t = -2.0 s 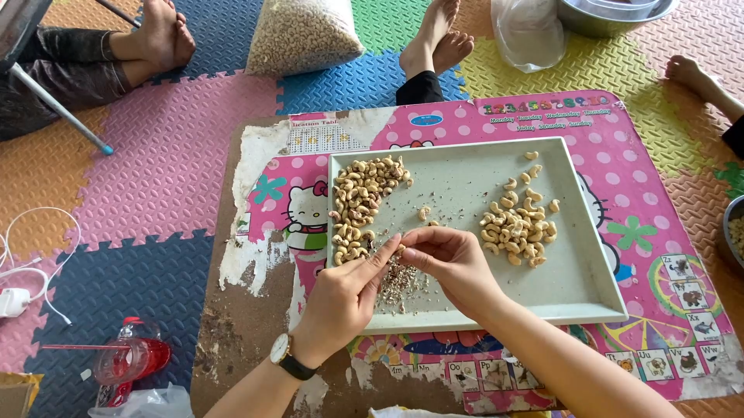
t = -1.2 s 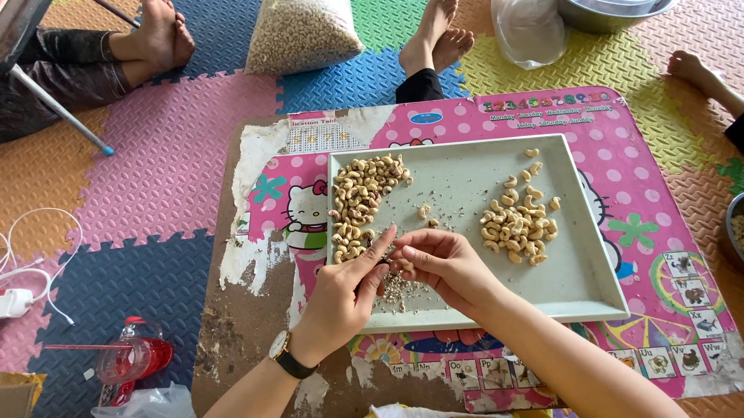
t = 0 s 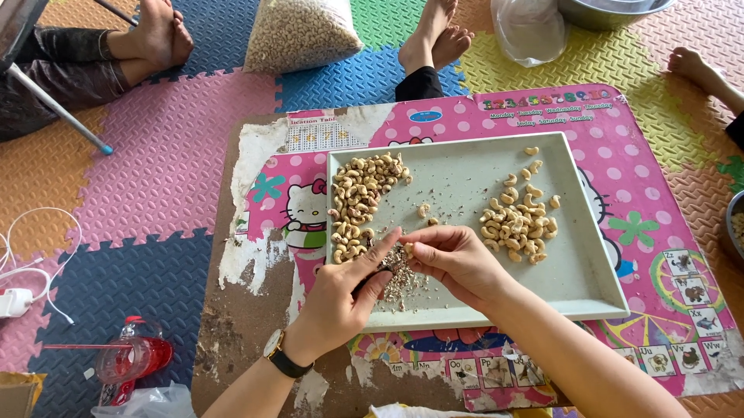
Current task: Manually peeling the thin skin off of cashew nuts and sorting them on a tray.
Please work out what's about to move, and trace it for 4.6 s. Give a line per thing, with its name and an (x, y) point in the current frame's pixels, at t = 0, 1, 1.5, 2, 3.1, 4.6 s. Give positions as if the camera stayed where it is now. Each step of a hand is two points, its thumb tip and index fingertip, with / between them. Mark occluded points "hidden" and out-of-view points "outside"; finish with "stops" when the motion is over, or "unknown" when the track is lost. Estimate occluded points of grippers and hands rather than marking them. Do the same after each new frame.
pale cashew nut: (409, 247) (411, 264) (413, 256) hidden hidden hidden
pale cashew nut: (423, 209) (423, 209) (423, 209) (423, 209) (405, 255) (396, 251)
left hand: (386, 280)/(399, 228) (381, 281)/(411, 245) (386, 278)/(403, 237) (380, 274)/(393, 231) (386, 280)/(401, 236) (376, 269)/(397, 226)
right hand: (418, 249)/(406, 239) (418, 256)/(416, 257) (420, 256)/(414, 252) (499, 228)/(516, 217) (418, 252)/(405, 249) (413, 254)/(401, 246)

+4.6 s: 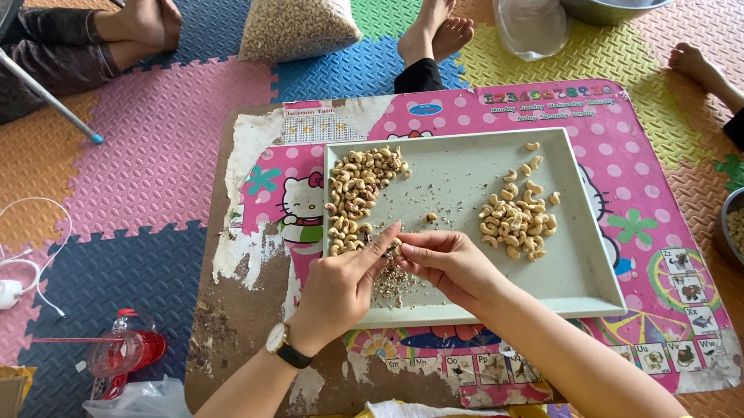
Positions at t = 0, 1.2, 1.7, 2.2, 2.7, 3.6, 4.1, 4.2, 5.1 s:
small black-handled peeling knife: hidden (370, 259) hidden hidden hidden (365, 254) (352, 245) (353, 243) hidden
left hand: (375, 264)/(396, 221) (378, 265)/(389, 229) (372, 274)/(397, 231) (371, 257)/(393, 226) (377, 268)/(395, 228) (367, 259)/(362, 255) (361, 252)/(367, 239) (361, 249)/(371, 236) (375, 271)/(402, 236)

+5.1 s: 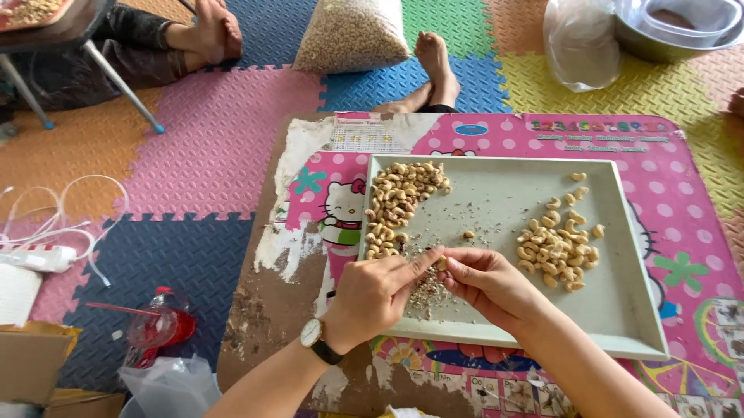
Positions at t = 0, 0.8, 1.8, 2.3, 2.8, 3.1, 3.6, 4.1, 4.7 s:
small black-handled peeling knife: hidden (328, 294) (337, 293) (336, 290) (339, 293) (337, 293) (340, 293) (381, 277) (428, 258)
right hand: (455, 265)/(440, 252) (461, 255)/(443, 244) (461, 257)/(453, 247) (459, 257)/(451, 250) (459, 258)/(449, 246) (459, 259)/(447, 249) (460, 261)/(447, 249) (457, 259)/(443, 244) (464, 253)/(456, 252)

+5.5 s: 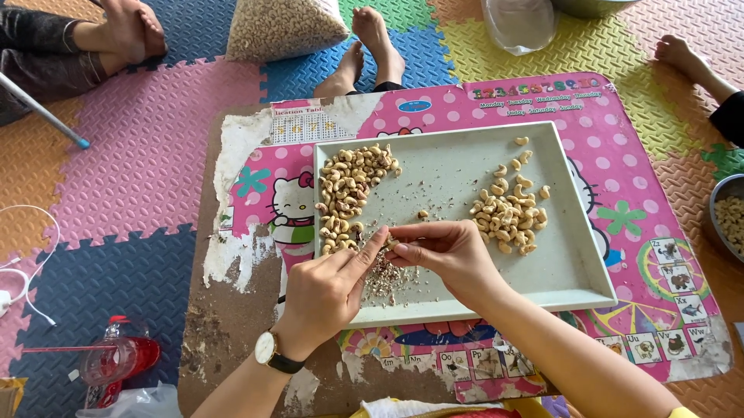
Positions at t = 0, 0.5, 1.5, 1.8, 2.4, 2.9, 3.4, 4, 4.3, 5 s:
small black-handled peeling knife: (282, 298) (308, 283) (353, 256) (284, 296) (282, 298) (281, 300) (317, 282) (354, 262) (356, 267) (361, 257)
left hand: (359, 264)/(383, 225) (364, 261)/(389, 234) (363, 260)/(387, 237) (369, 262)/(389, 238) (372, 261)/(390, 238) (375, 264)/(394, 236) (368, 264)/(387, 239) (358, 262)/(374, 233) (368, 267)/(353, 272) (364, 262)/(360, 259)
right hand: (401, 252)/(392, 230) (396, 252)/(394, 235) (394, 262)/(394, 240) (392, 265)/(393, 240) (392, 266)/(394, 241) (394, 267)/(394, 241) (394, 262)/(387, 244) (388, 267)/(390, 242) (419, 264)/(423, 243) (425, 222)/(415, 208)

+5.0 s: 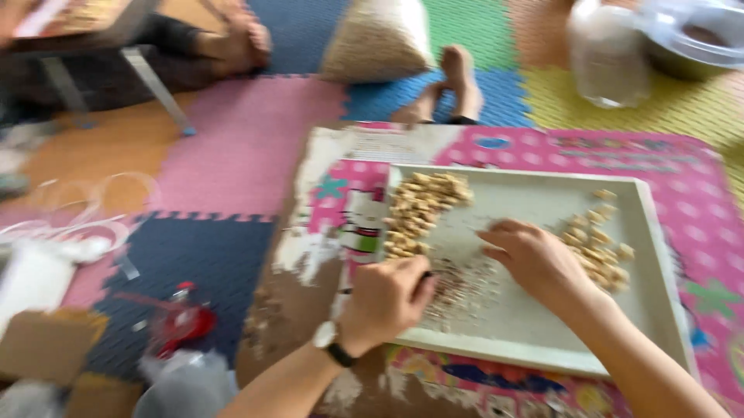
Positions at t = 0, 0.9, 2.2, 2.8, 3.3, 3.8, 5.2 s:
small black-handled peeling knife: (427, 274) hidden (353, 302) (354, 304) (355, 307) hidden (353, 301)
left hand: (429, 279)/(425, 275) (437, 291)/(462, 254) (428, 282)/(458, 254) (424, 292)/(465, 257) (422, 281)/(462, 249) (429, 285)/(463, 253) (427, 289)/(464, 256)
right hand: (489, 252)/(480, 237) (470, 280)/(455, 263) (467, 278)/(456, 268) (471, 283)/(461, 266) (468, 275)/(462, 267) (467, 277)/(458, 266) (477, 277)/(466, 269)

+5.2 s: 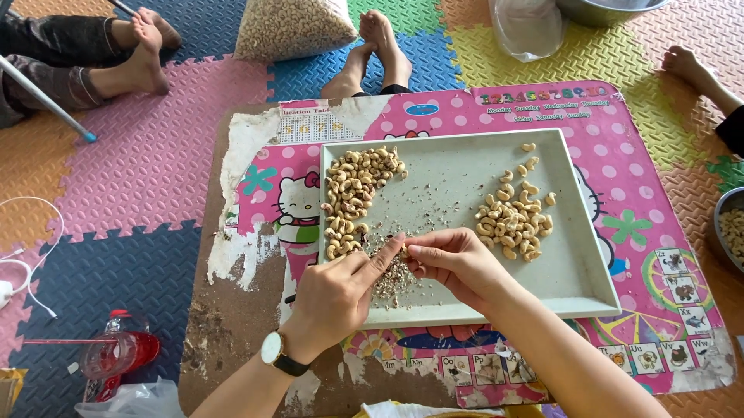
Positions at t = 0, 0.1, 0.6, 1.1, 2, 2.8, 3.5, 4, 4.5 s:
small black-handled peeling knife: (291, 298) (290, 299) (289, 300) (316, 285) (362, 261) (289, 302) (291, 301) (355, 270) (360, 260)
left hand: (369, 272)/(398, 234) (367, 270)/(398, 233) (358, 269)/(396, 233) (379, 269)/(396, 230) (366, 259)/(394, 232) (367, 257)/(385, 226) (371, 268)/(395, 230) (373, 257)/(380, 222) (375, 257)/(371, 253)
right hand: (418, 252)/(407, 245) (418, 251)/(406, 244) (415, 254)/(404, 242) (413, 255)/(409, 240) (412, 255)/(407, 245) (404, 260)/(399, 246) (415, 254)/(409, 247) (406, 261)/(401, 236) (401, 262)/(399, 241)

